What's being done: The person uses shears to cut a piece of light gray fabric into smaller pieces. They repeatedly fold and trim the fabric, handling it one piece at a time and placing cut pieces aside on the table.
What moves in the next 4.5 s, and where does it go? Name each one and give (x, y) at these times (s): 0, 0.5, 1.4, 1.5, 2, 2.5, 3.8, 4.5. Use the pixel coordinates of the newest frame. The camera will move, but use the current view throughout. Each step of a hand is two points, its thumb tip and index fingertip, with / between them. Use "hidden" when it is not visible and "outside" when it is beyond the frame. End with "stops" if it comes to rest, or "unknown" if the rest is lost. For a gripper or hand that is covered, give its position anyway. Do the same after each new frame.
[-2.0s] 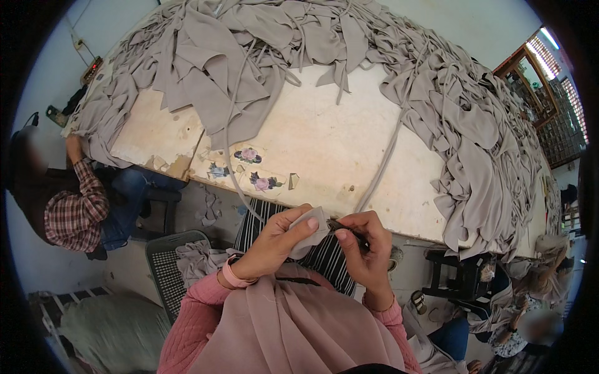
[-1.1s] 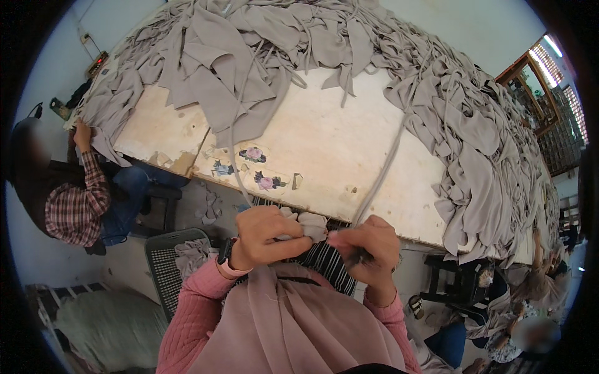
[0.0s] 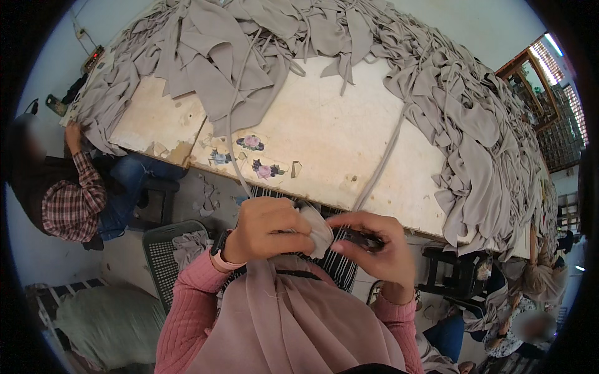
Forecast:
light gray fabric piece with ties and white label: (316, 231) (319, 228) (251, 220) (244, 215) (246, 201) (233, 197) (265, 196) (296, 204)
small black thread shears: (360, 238) (357, 227) (325, 211) (343, 207) (370, 210) (375, 201) (410, 182) (348, 206)
left hand: (301, 246)/(308, 244) (305, 239)/(311, 238) (225, 241)/(183, 213) (192, 227)/(154, 187) (161, 153)/(172, 154) (112, 146)/(124, 142) (179, 144)/(194, 150) (265, 169)/(271, 182)
right hand: (332, 244)/(339, 234) (345, 237)/(352, 219) (310, 225)/(311, 214) (324, 221)/(326, 210) (332, 216)/(348, 209) (352, 208)/(354, 205) (395, 176)/(400, 173) (329, 208)/(340, 187)

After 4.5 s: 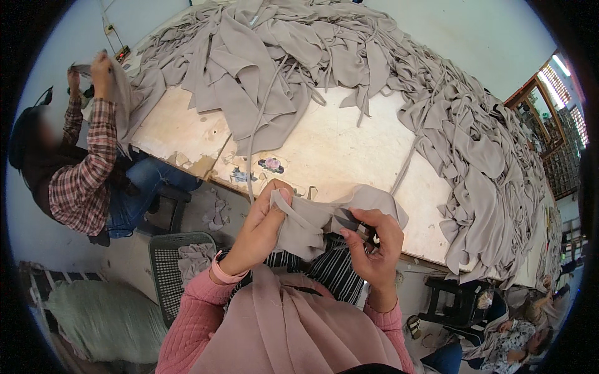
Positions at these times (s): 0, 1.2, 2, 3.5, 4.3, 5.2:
light gray fabric piece with ties and white label: (314, 224) (300, 231) (305, 233) (318, 235) (315, 232) (321, 233)
small black thread shears: (359, 229) (357, 227) (337, 224) (389, 221) (360, 219) (381, 226)
left hand: (289, 190)/(292, 203) (266, 185)/(283, 202) (303, 211)/(289, 208) (328, 219)/(334, 221) (319, 211)/(330, 219) (318, 239)/(304, 229)
right hand: (342, 230)/(354, 212) (337, 227)/(351, 198) (335, 226)/(341, 214) (372, 221)/(386, 201) (346, 218)/(356, 208) (362, 212)/(365, 215)

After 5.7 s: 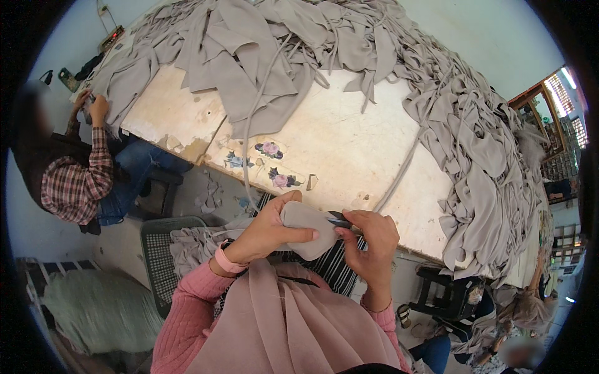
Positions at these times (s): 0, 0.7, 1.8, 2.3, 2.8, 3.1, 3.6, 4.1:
light gray fabric piece with ties and white label: (309, 230) (321, 233) (333, 222) (337, 232) (368, 220) (375, 222) (348, 241) (359, 235)
small black thread shears: (344, 223) (361, 231) (388, 216) (379, 223) (421, 224) (460, 225) (391, 237) (415, 228)
left hand: (317, 234)/(305, 216) (314, 243)/(291, 231) (296, 225)/(303, 210) (306, 227)/(315, 198) (356, 237)/(355, 215) (339, 220)/(340, 223) (343, 237)/(338, 233) (341, 263)/(347, 212)
right hand: (341, 228)/(347, 214) (354, 235)/(351, 219) (365, 214)/(374, 188) (354, 217)/(354, 214) (405, 213)/(396, 208) (450, 207)/(446, 201) (371, 234)/(377, 219) (394, 212)/(398, 210)

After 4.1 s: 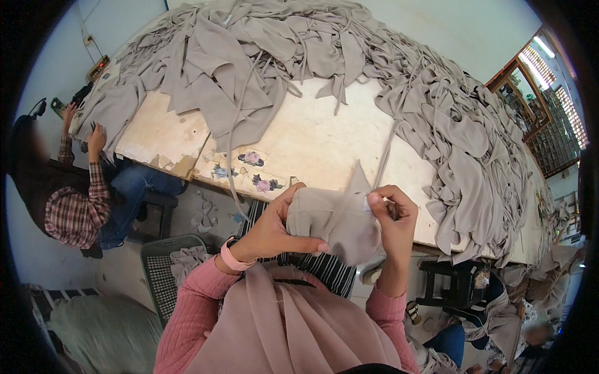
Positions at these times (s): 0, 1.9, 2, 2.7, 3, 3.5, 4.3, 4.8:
light gray fabric piece with ties and white label: (337, 223) (324, 217) (324, 217) (327, 217) (322, 220) (323, 222) (323, 221) (337, 221)
small black thread shears: (392, 209) (353, 217) (353, 216) (355, 236) (341, 223) (337, 223) (335, 221) (365, 230)
left hand: (322, 249)/(322, 202) (306, 228)/(317, 196) (306, 228)/(317, 197) (316, 231)/(314, 196) (318, 232)/(316, 194) (319, 236)/(317, 194) (320, 239)/(314, 198) (326, 237)/(325, 226)
right hand: (369, 198)/(373, 195) (348, 219)/(355, 206) (348, 219)/(353, 206) (338, 244)/(348, 223) (344, 227)/(347, 210) (343, 225)/(345, 210) (343, 224)/(342, 212) (375, 235)/(371, 209)

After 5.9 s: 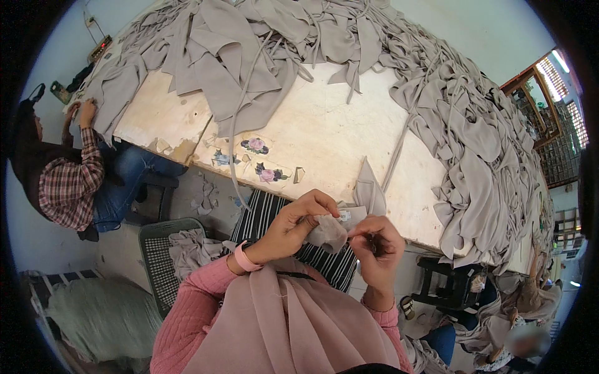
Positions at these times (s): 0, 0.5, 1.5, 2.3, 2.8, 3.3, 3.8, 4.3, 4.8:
small black thread shears: (374, 243) (350, 235) (360, 241) (369, 231) (352, 228) (372, 252) (372, 243) (378, 305) (396, 263)
left hand: (321, 218)/(328, 221) (318, 214)/(321, 220) (325, 217)/(335, 206) (328, 217)/(337, 213) (331, 219)/(337, 215) (329, 217)/(341, 209) (331, 220)/(338, 215) (328, 222)/(334, 217) (302, 189)/(308, 184)
right hand: (347, 239)/(356, 228) (336, 237)/(347, 229) (350, 231)/(358, 218) (361, 233)/(374, 220) (355, 233)/(359, 218) (359, 246)/(364, 232) (353, 236)/(360, 229) (352, 308)/(360, 299) (374, 259)/(375, 257)

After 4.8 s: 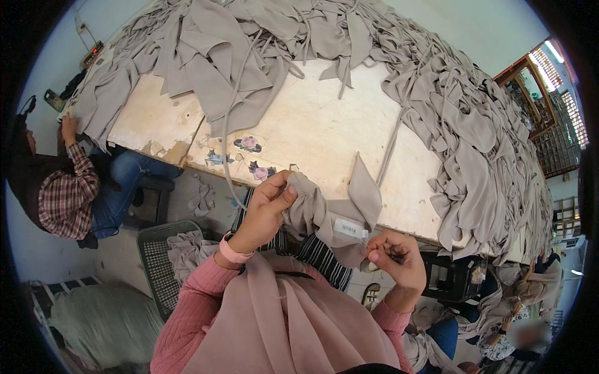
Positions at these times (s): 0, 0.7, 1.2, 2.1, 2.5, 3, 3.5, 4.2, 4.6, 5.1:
light gray fabric piece with ties and white label: (328, 221) (327, 225) (317, 227) (306, 232) (307, 229) (344, 212) (338, 211) (334, 210) (324, 210) (326, 210)
small black thread shears: (393, 256) (364, 181) (353, 191) (329, 229) (326, 232) (425, 202) (393, 213) (409, 219) (372, 229) (391, 226)
left hand: (295, 186)/(301, 180) (310, 243)/(330, 187) (304, 227)/(309, 170) (309, 274)/(326, 170) (309, 271)/(329, 169) (312, 223)/(316, 181) (319, 219)/(322, 201) (296, 236)/(301, 188) (290, 227)/(300, 179) (288, 224)/(307, 181)
right hand: (371, 253)/(372, 251) (340, 176)/(332, 174) (338, 196)/(346, 176) (317, 231)/(331, 220) (317, 235)/(331, 221) (407, 201)/(404, 201) (380, 210)/(378, 191) (385, 211)/(384, 215) (350, 222)/(363, 207) (365, 217)/(372, 211)

